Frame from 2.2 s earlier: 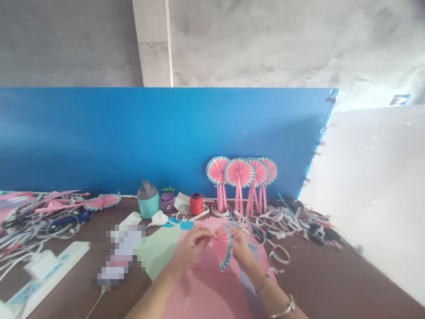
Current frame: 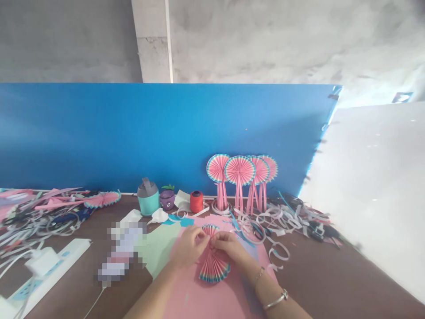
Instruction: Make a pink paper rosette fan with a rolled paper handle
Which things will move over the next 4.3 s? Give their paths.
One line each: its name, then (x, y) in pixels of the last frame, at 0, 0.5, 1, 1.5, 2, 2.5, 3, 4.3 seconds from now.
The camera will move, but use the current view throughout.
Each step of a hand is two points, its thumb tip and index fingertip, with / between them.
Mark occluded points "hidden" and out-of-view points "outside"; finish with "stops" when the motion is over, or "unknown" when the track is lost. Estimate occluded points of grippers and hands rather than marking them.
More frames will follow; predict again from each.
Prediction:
pink pleated paper rosette with blue edge: (213, 253) (212, 251) (213, 251) (214, 252) (216, 252) (213, 250) (214, 252) (213, 238)
left hand: (206, 237)/(206, 242) (207, 243)/(210, 247) (204, 245)/(208, 244) (206, 244)/(208, 246) (207, 245)/(208, 247) (206, 242)/(206, 246) (213, 238)/(215, 243) (209, 234)/(204, 242)
right hand: (210, 243)/(213, 245) (212, 242)/(215, 243) (210, 243)/(213, 242) (212, 246)/(214, 244) (213, 245)/(215, 243) (213, 240)/(211, 246) (215, 242)/(213, 248) (218, 229)/(220, 236)

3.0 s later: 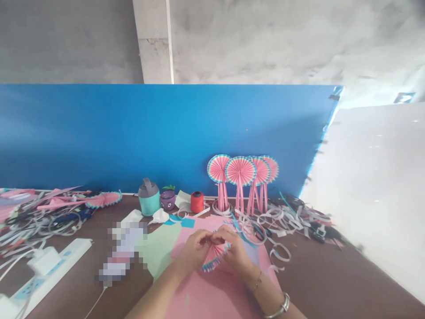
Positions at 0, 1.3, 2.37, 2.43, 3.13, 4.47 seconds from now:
pink pleated paper rosette with blue edge: (214, 253) (214, 239) (214, 253) (212, 253) (210, 242) (217, 256)
left hand: (214, 239)/(216, 244) (210, 235)/(205, 243) (216, 244)/(212, 250) (215, 244)/(212, 250) (207, 235)/(202, 244) (213, 241)/(213, 237)
right hand: (216, 242)/(214, 248) (219, 230)/(221, 236) (213, 236)/(215, 242) (212, 237)/(215, 242) (216, 236)/(223, 242) (264, 231)/(259, 228)

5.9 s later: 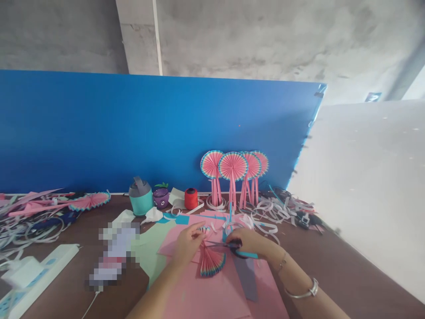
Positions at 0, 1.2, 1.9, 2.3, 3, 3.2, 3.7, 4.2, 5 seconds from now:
pink pleated paper rosette with blue edge: (209, 253) (209, 253) (209, 253) (208, 251) (207, 252) (208, 253) (188, 220) (187, 223) (206, 231)
dark-handled scissors: (227, 245) hidden (217, 244) (235, 235) (237, 230) hidden hidden hidden (240, 227)
left hand: (204, 235)/(205, 223) (205, 236)/(205, 222) (204, 237)/(204, 219) (198, 223)/(194, 211) (196, 239)/(211, 229) (197, 248)/(210, 248) (187, 217)/(189, 218) (187, 220)/(188, 221) (205, 228)/(205, 235)

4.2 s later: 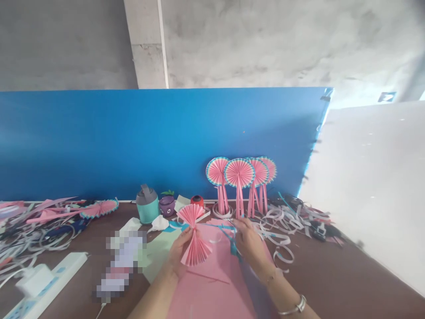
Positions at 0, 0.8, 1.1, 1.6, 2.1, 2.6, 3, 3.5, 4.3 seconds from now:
pink pleated paper rosette with blue edge: (194, 232) (214, 242) (215, 244) (207, 240) (208, 243) (207, 247) (208, 251) stops
left hand: (194, 230)/(194, 231) (212, 238)/(212, 246) (213, 239)/(219, 248) (207, 231)/(211, 237) (212, 238)/(211, 243) (212, 243)/(212, 245) (212, 248)/(213, 250) (216, 252)/(216, 253) (215, 252)/(213, 251)
right hand: (240, 235)/(230, 228) (215, 245)/(216, 251) (219, 246)/(217, 255) (218, 247)/(213, 242) (221, 247)/(217, 244) (227, 255)/(212, 242) (227, 258)/(211, 243) (222, 258)/(213, 250) (220, 252)/(217, 252)

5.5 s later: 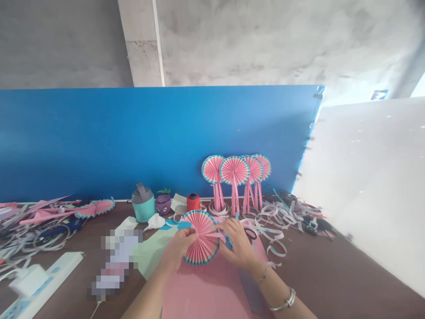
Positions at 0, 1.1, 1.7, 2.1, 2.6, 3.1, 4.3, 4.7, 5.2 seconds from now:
pink pleated paper rosette with blue edge: (199, 237) (200, 238) (199, 234) (199, 233) (200, 234) (200, 235) (211, 230) stops
left hand: (201, 235)/(199, 238) (201, 235)/(199, 238) (200, 231)/(199, 232) (199, 231)/(199, 230) (196, 225)/(197, 231) (194, 229)/(192, 221) (202, 244)/(204, 237) (196, 240)/(200, 242) (195, 233)/(197, 229)
right hand: (222, 239)/(215, 231) (220, 231)/(218, 237) (220, 233)/(218, 239) (220, 234)/(218, 240) (220, 235)/(218, 241) (222, 232)/(220, 239) (231, 227)/(227, 228) stops

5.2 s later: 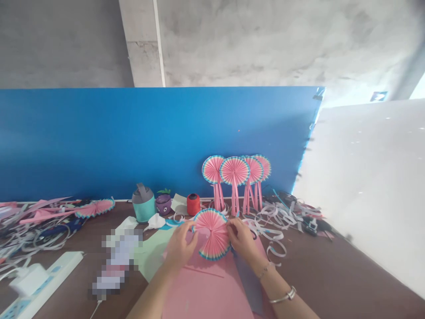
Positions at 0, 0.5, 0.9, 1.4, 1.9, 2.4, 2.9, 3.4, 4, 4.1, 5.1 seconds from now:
pink pleated paper rosette with blue edge: (212, 233) (211, 231) (210, 229) (211, 230) (210, 229) (208, 230) (207, 241) stops
left hand: (195, 233)/(197, 229) (202, 242)/(202, 229) (196, 243)/(200, 229) (193, 232)/(197, 233) (191, 230)/(195, 232) (189, 228)/(195, 230) (191, 240)/(198, 238) (196, 247)/(202, 244) (197, 245)/(201, 246) (196, 245)/(202, 247) (198, 240)/(200, 248)
right hand: (231, 227)/(228, 230) (230, 227)/(227, 231) (230, 227)/(227, 230) (230, 225)/(228, 229) (230, 225)/(228, 230) (229, 227)/(226, 231) (229, 240)/(224, 243) (228, 244)/(223, 246) (228, 245)/(224, 250) (228, 245)/(224, 250) (226, 240)/(224, 245)

